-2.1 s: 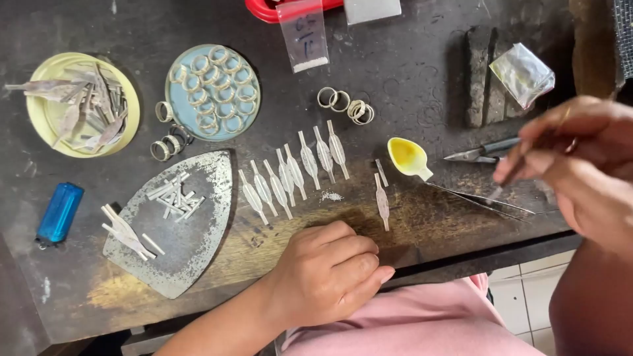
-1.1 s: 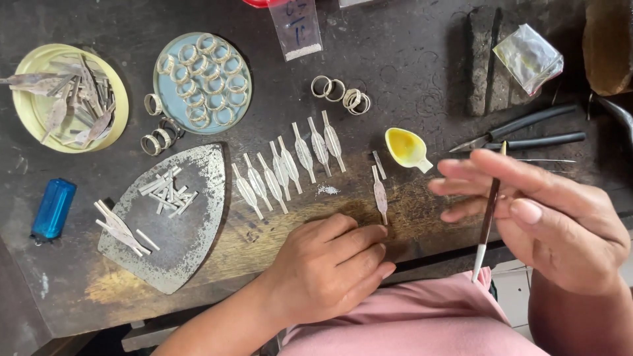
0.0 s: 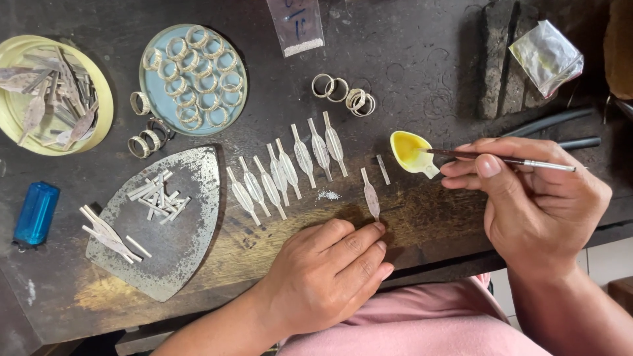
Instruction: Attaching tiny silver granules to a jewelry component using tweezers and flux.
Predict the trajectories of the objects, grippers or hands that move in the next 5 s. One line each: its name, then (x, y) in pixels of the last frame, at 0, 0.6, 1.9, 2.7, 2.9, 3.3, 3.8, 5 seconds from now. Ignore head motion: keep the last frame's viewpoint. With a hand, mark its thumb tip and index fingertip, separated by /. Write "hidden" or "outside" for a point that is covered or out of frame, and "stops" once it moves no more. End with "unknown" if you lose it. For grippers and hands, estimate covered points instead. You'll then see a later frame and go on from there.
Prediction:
thin dark red paintbrush: (500, 159) (494, 161) (442, 193) (491, 177) (492, 163) (490, 162) (482, 187) (470, 192)
right hand: (478, 153)/(475, 149) (477, 150)/(472, 151) (421, 188)/(420, 181) (487, 173)/(478, 162) (481, 159)/(486, 154) (479, 153)/(484, 150) (478, 184)/(479, 183) (460, 187)/(459, 180)

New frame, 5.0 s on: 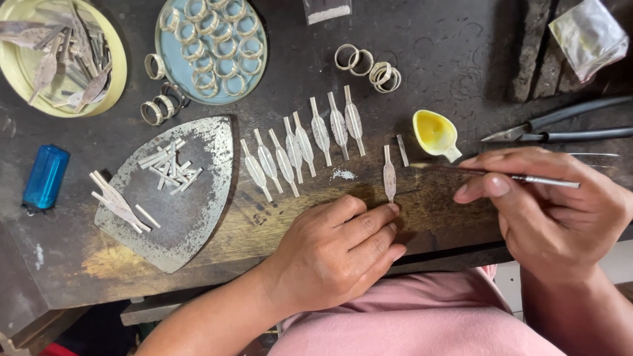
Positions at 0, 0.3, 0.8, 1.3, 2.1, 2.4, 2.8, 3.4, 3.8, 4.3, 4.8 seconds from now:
thin dark red paintbrush: (497, 174) (523, 148) (525, 144) (471, 187) (496, 179) (526, 144) (522, 145) (471, 187) (467, 187) (465, 189) (463, 178)
right hand: (487, 168)/(485, 162) (512, 139)/(519, 136) (520, 133)/(519, 136) (457, 185)/(456, 180) (487, 179)/(487, 172) (518, 133)/(516, 132) (517, 136)/(517, 136) (458, 187)/(460, 178) (456, 183)/(453, 180) (450, 185)/(450, 180) (452, 172)/(450, 169)

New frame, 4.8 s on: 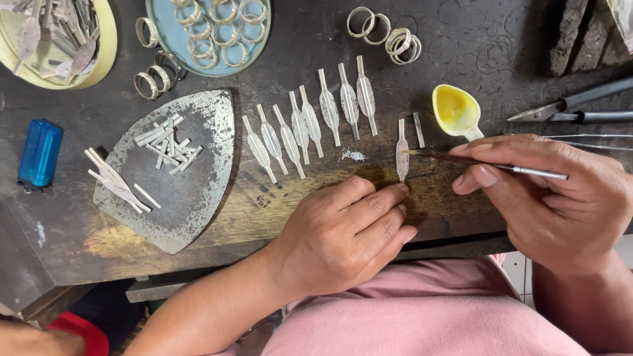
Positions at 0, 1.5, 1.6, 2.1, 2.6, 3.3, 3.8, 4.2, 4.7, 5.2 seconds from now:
thin dark red paintbrush: (487, 164) (551, 143) (516, 160) (484, 163) (487, 160) (486, 178) (503, 172) (606, 103) (607, 41) (578, 47)
leaf-shaped silver ring blank: (403, 154) (404, 157) (402, 157) (400, 156) (401, 156) (401, 155) (404, 160) (412, 172) (417, 167) (409, 160)
left hand: (416, 227)/(397, 217) (419, 230)/(401, 216) (417, 229)/(398, 220) (413, 228)/(393, 223) (415, 228)/(394, 222) (415, 226)/(397, 217) (417, 232)/(401, 220) (427, 255)/(416, 243) (430, 246)/(417, 235) (423, 236)/(412, 223)
right hand: (474, 157)/(472, 153) (558, 135)/(551, 131) (510, 158)/(508, 153) (472, 156)/(472, 156) (469, 154)/(472, 148) (474, 167)/(468, 167) (502, 175)/(496, 165) outside/(630, 115) outside/(615, 52) (595, 151)/(583, 131)

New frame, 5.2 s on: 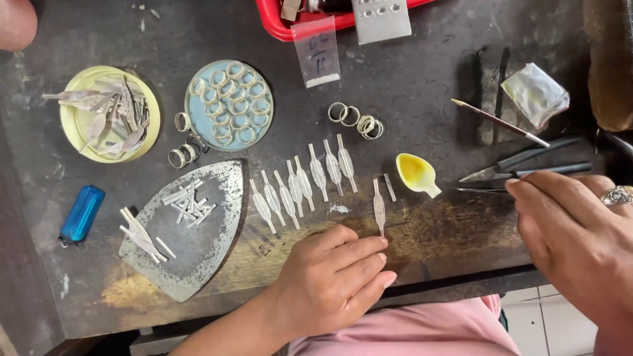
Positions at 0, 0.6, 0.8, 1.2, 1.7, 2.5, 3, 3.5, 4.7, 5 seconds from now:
dark metal tweezers: (509, 190) (526, 237) (519, 240) (461, 216) (449, 267) (469, 275) (478, 250) (425, 271) (477, 220) (482, 205)
leaf-shaped silver ring blank: (379, 209) (373, 209) (371, 210) (367, 210) (368, 209) (370, 209) (371, 208) (366, 207) (390, 199) (385, 198)
short narrow silver strip: (390, 187) (390, 187) (390, 187) (390, 187) (390, 187) (390, 187) (398, 206) (371, 206) (392, 200) (386, 199)
left hand: (394, 270)/(387, 261) (387, 272)/(377, 260) (387, 272)/(375, 262) (388, 272)/(367, 268) (386, 272)/(373, 262) (389, 269)/(375, 262) (389, 266)/(377, 258) (381, 264)/(371, 260) (391, 256)/(381, 241) (397, 259)/(385, 246)
right hand: (527, 198)/(515, 183) (523, 247)/(529, 232) (500, 237)/(501, 222) (437, 201)/(441, 197) (438, 240)/(432, 238) (446, 261)/(448, 247) (452, 231)/(455, 225) (407, 249)/(413, 243) (449, 217)/(450, 210) (449, 201)/(442, 207)

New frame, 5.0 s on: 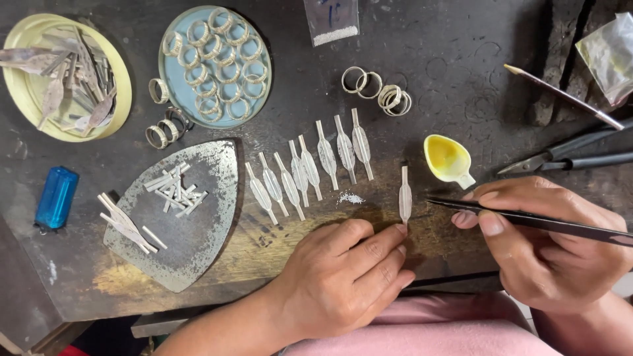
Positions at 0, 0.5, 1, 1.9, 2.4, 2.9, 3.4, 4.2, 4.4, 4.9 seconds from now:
dark metal tweezers: (534, 220) (510, 222) (508, 221) (522, 240) (517, 239) (510, 227) (510, 224) (510, 224) (510, 224) (544, 227)
leaf-shaped silver ring blank: (405, 199) (396, 203) (397, 202) (400, 207) (399, 205) (400, 206) (400, 207) (400, 206) (401, 206) (403, 212)
short narrow silver strip: (405, 199) (396, 203) (396, 202) (400, 208) (400, 206) (401, 206) (401, 208) (401, 208) (401, 207) (403, 215)
left hand: (416, 272)/(401, 254) (414, 274)/(402, 255) (414, 271)/(403, 255) (418, 280)/(404, 262) (418, 277)/(403, 263) (417, 281)/(400, 265) (416, 279)/(401, 265) (415, 278)/(400, 264) (416, 279)/(400, 263) (422, 289)/(404, 270)
right hand: (484, 203)/(472, 207) (462, 209)/(465, 197) (459, 208)/(464, 196) (472, 233)/(470, 220) (471, 235)/(470, 220) (465, 216)/(467, 202) (464, 208)/(468, 195) (463, 208)/(465, 198) (462, 210)/(466, 197) (499, 221)/(493, 207)

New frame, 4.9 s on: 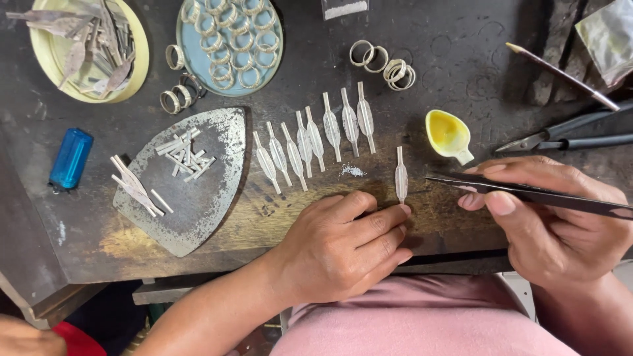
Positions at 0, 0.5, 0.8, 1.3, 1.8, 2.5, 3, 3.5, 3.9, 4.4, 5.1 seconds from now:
dark metal tweezers: (534, 194) (497, 224) (483, 222) (479, 213) (476, 212) (561, 222) (512, 227) stops
leaf-shaped silver ring blank: (401, 179) (399, 199) (398, 203) (399, 202) (399, 200) (400, 197) (400, 190) (400, 185) stops
left hand: (415, 249)/(399, 234) (367, 208)/(397, 191) (368, 208)/(407, 194) (369, 214)/(413, 195) (381, 212)/(413, 197) (406, 229)/(412, 189) (403, 212)/(415, 186) (402, 208)/(415, 182) (404, 209)/(417, 181) (403, 208)/(416, 181) (406, 214)/(418, 189)
right hand: (492, 188)/(487, 177) (467, 234)/(466, 187) (485, 218)/(434, 209) (486, 217)/(431, 199) (481, 215)/(431, 200) (556, 242)/(511, 200) (459, 221)/(466, 211) (449, 215)/(458, 213) (449, 213)/(458, 212) stops

